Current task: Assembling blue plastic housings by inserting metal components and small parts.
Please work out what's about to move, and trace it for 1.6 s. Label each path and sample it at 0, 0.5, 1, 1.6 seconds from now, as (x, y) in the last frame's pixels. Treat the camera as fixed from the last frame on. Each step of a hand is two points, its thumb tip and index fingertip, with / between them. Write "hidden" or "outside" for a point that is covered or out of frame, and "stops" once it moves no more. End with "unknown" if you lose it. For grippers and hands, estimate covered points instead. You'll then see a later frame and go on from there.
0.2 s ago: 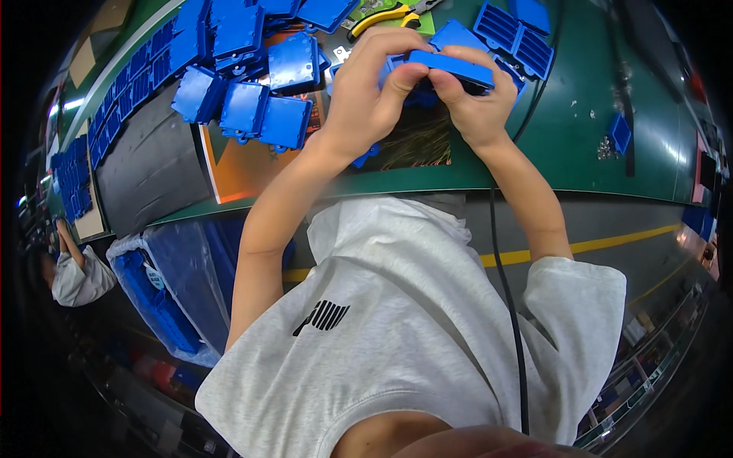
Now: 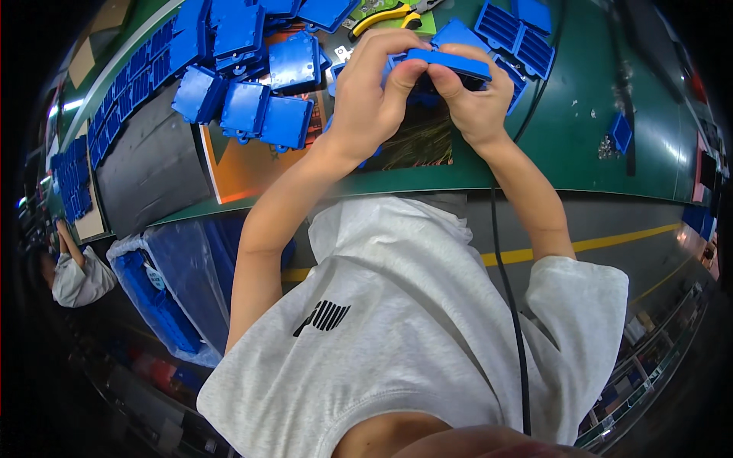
left hand: (427, 66)/(419, 47) (418, 54)/(409, 42) (414, 53)/(406, 41) (436, 64)/(420, 48)
right hand: (424, 74)/(437, 48) (464, 60)/(436, 40) (477, 59)/(431, 41) (452, 62)/(431, 42)

